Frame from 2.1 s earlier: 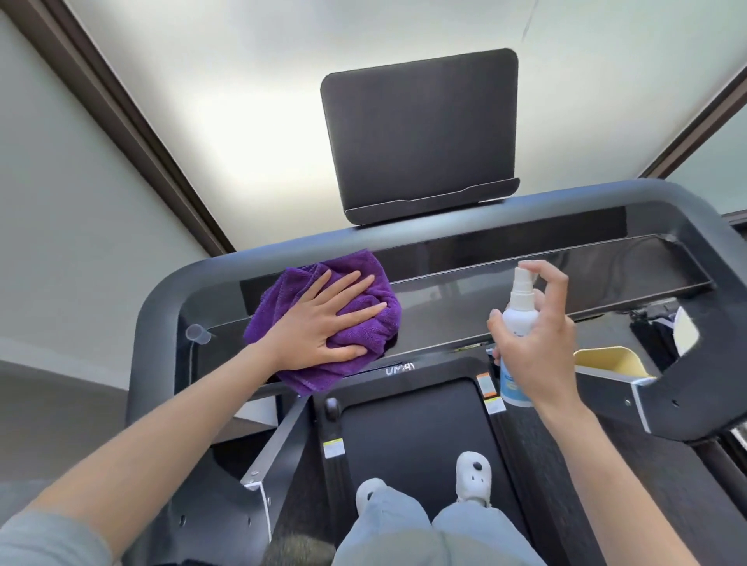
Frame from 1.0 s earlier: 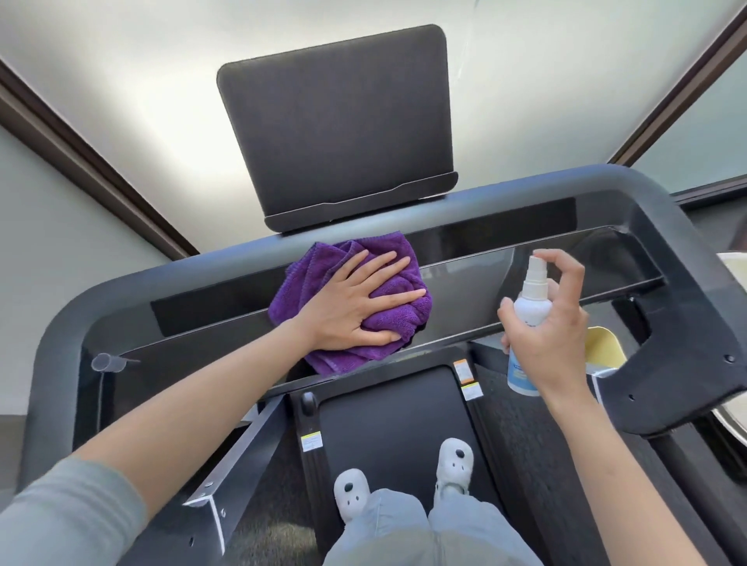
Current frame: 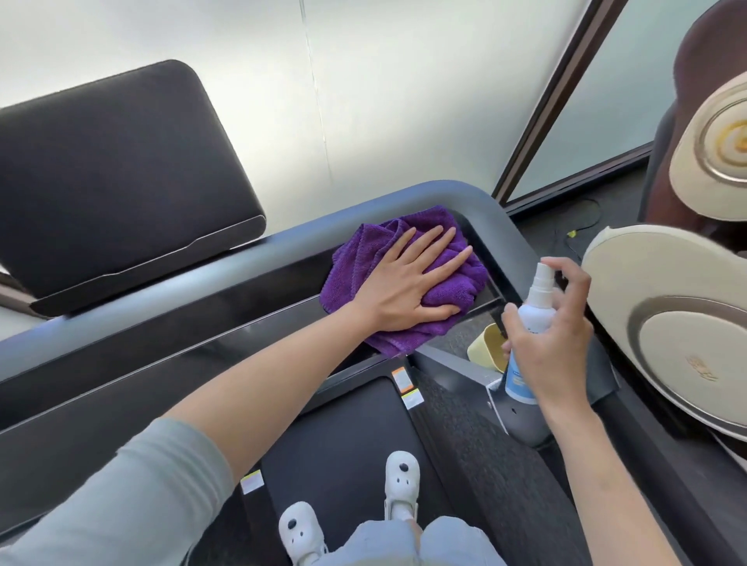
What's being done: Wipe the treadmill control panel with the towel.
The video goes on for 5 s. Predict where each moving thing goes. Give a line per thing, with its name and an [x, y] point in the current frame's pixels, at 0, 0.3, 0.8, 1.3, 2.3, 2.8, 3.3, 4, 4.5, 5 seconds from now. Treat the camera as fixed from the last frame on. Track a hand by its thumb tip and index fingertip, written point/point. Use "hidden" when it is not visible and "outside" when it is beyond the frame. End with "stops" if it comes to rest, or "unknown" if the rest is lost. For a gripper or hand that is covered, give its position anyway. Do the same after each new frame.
purple towel: [405, 278] [419, 273] [421, 283] [402, 285] [259, 339] [49, 441] outside outside [128, 387] [317, 301]
white and blue spray bottle: [532, 334] [544, 341] [543, 350] [547, 335] [421, 379] [210, 448] [149, 475] [135, 469] [237, 413] [455, 322]
left hand: [455, 303]/[465, 247] [472, 297]/[464, 242] [461, 310]/[476, 270] [444, 313]/[448, 274] [305, 363]/[310, 313] [103, 449]/[108, 386] [26, 457]/outside [60, 410]/outside [187, 354]/[116, 322] [373, 286]/[328, 244]
right hand: [512, 309]/[539, 265] [520, 311]/[553, 270] [520, 321]/[555, 280] [525, 306]/[559, 263] [402, 346]/[417, 301] [197, 412]/[178, 374] [143, 436]/[104, 401] [130, 428]/[88, 393] [221, 378]/[204, 337] [430, 297]/[445, 250]

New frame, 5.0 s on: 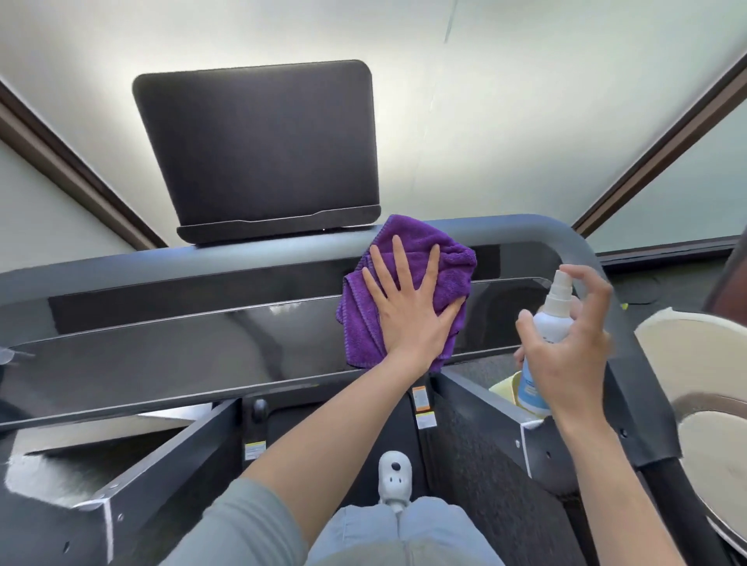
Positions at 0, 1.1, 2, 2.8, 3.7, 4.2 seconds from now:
purple towel: [405, 293] [312, 312] [288, 319] [207, 169] [175, 160] [218, 194]
white and blue spray bottle: [549, 342] [461, 311] [341, 207] [372, 236] [384, 225] [379, 238]
left hand: [461, 293]/[430, 244] [356, 302]/[333, 270] [325, 310]/[308, 281] [246, 184]/[213, 140] [212, 153]/[168, 118] [254, 185]/[224, 176]
right hand: [526, 314]/[560, 275] [434, 289]/[451, 244] [326, 185]/[321, 122] [357, 216]/[360, 159] [367, 204]/[371, 146] [362, 220]/[364, 162]

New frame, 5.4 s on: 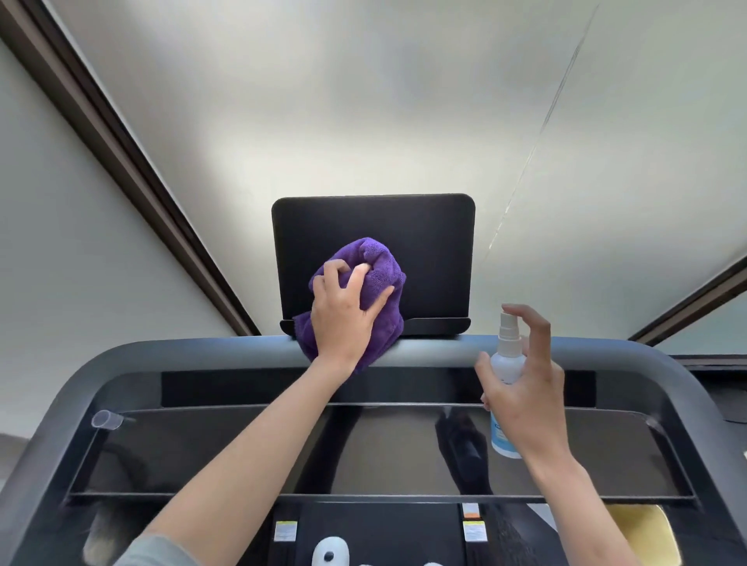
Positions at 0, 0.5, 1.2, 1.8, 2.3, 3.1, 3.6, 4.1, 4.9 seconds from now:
purple towel: [353, 301] [381, 287] [403, 305] [414, 306] [405, 329] [304, 345] [287, 359] [408, 354] [180, 448]
white and blue spray bottle: [508, 383] [532, 387] [540, 382] [559, 387] [532, 390] [460, 369] [443, 382] [506, 400] [395, 407]
left hand: [385, 285]/[361, 270] [413, 274]/[401, 255] [438, 293]/[428, 273] [444, 296]/[439, 275] [446, 325]/[431, 309] [337, 328]/[319, 313] [316, 332]/[290, 321] [457, 347]/[433, 323] [215, 425]/[204, 398]
right hand: [485, 357]/[501, 312] [508, 360]/[530, 316] [516, 352]/[541, 309] [532, 356]/[565, 312] [506, 360]/[530, 316] [441, 345]/[449, 299] [423, 358]/[433, 314] [480, 372]/[495, 329] [373, 386]/[371, 340]

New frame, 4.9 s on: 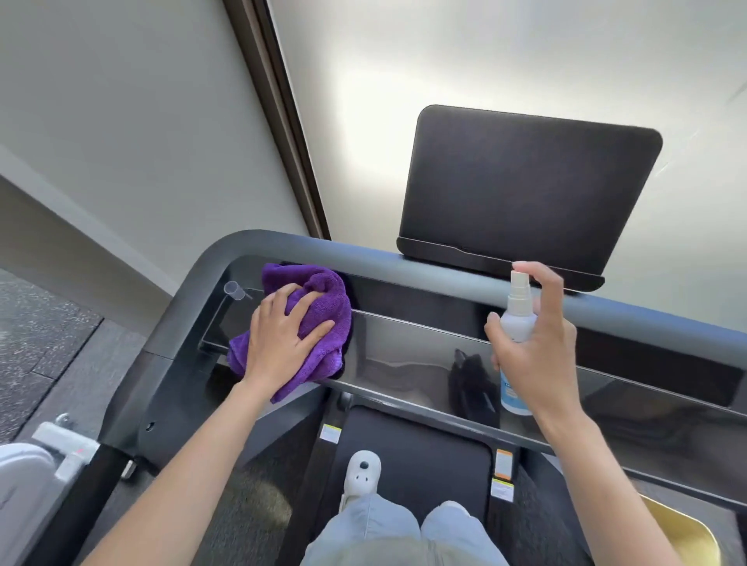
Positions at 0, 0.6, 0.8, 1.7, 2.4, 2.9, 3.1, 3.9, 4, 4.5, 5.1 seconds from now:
purple towel: [294, 329] [326, 330] [357, 338] [598, 388] [729, 430] [714, 436] [682, 436] stops
white and blue spray bottle: [518, 342] [525, 363] [554, 379] outside outside outside outside outside outside outside outside
left hand: [328, 318]/[316, 294] [371, 332]/[358, 301] [403, 339]/[389, 307] [664, 407]/[644, 362] outside outside [741, 489]/outside outside outside outside outside
right hand: [495, 318]/[512, 269] [505, 332]/[527, 287] [532, 346]/[560, 302] outside outside outside outside outside outside outside outside

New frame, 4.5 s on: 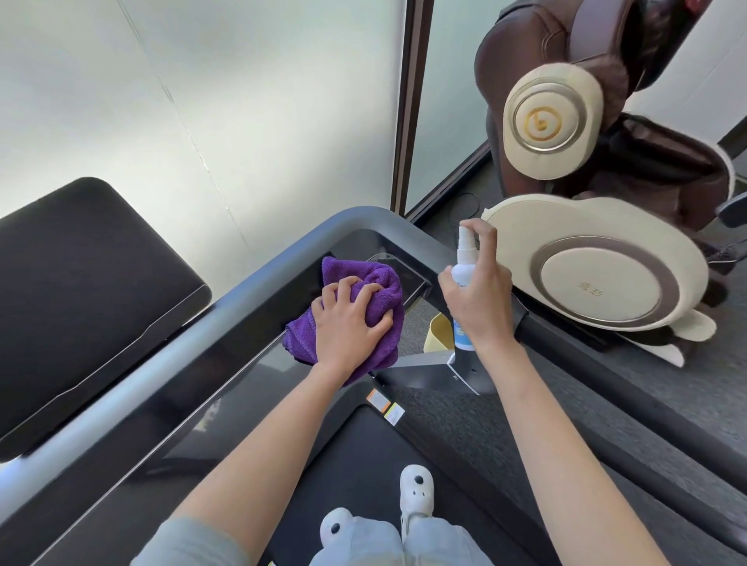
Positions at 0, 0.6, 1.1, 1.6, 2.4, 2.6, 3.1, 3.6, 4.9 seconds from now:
purple towel: [349, 319] [346, 317] [347, 317] [361, 238] [375, 264] [395, 268] [394, 265] [404, 265] [362, 351]
white and blue spray bottle: [466, 288] [503, 331] [511, 337] [515, 308] [497, 282] [508, 287] [534, 306] [532, 312] [455, 329]
left hand: [388, 309]/[376, 289] [390, 308]/[375, 289] [385, 302]/[372, 286] [392, 207]/[381, 204] [407, 250]/[395, 229] [431, 252]/[421, 236] [434, 251]/[427, 237] [439, 254]/[431, 244] [397, 325]/[392, 301]
right hand: [454, 269]/[463, 229] [487, 311]/[501, 272] [495, 320]/[506, 278] [498, 294]/[506, 254] [480, 270]/[490, 228] [490, 270]/[503, 231] [519, 286]/[538, 250] [513, 291]/[534, 253] [436, 318]/[459, 266]

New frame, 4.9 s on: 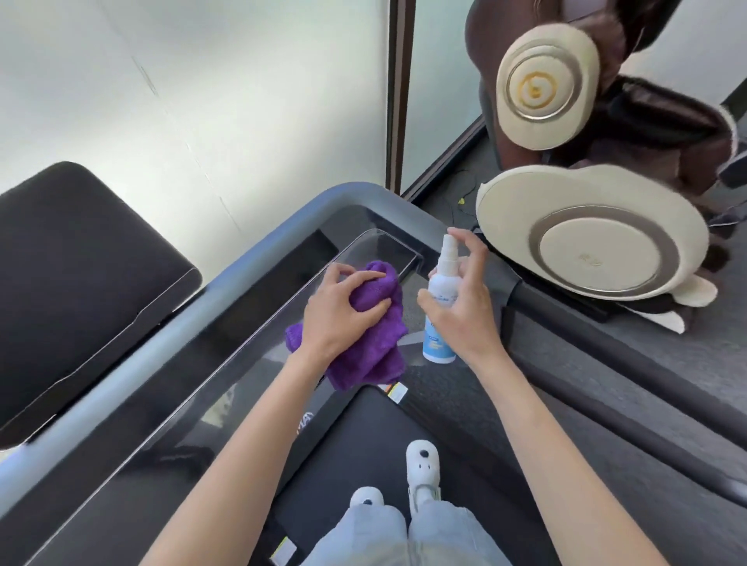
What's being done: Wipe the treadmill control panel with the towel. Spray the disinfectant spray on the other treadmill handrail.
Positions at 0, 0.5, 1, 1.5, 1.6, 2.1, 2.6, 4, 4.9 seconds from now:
purple towel: [354, 327] [444, 363] [658, 470] [711, 507] [699, 505] [648, 481] [611, 466] [568, 439] [611, 450]
white and blue spray bottle: [444, 299] [527, 319] [736, 415] outside outside [705, 406] [728, 397] [686, 372] outside
left hand: [388, 299]/[382, 275] [514, 358]/[505, 307] [729, 453]/[705, 400] outside/[723, 419] outside/[714, 415] [694, 437]/[671, 393] [650, 423]/[622, 390] [599, 393]/[567, 365] [645, 412]/[609, 382]
right hand: [425, 289]/[445, 234] [497, 298]/[550, 250] outside outside outside [672, 386]/[738, 329] [672, 373]/[714, 323] [653, 357]/[658, 314] [738, 406]/outside

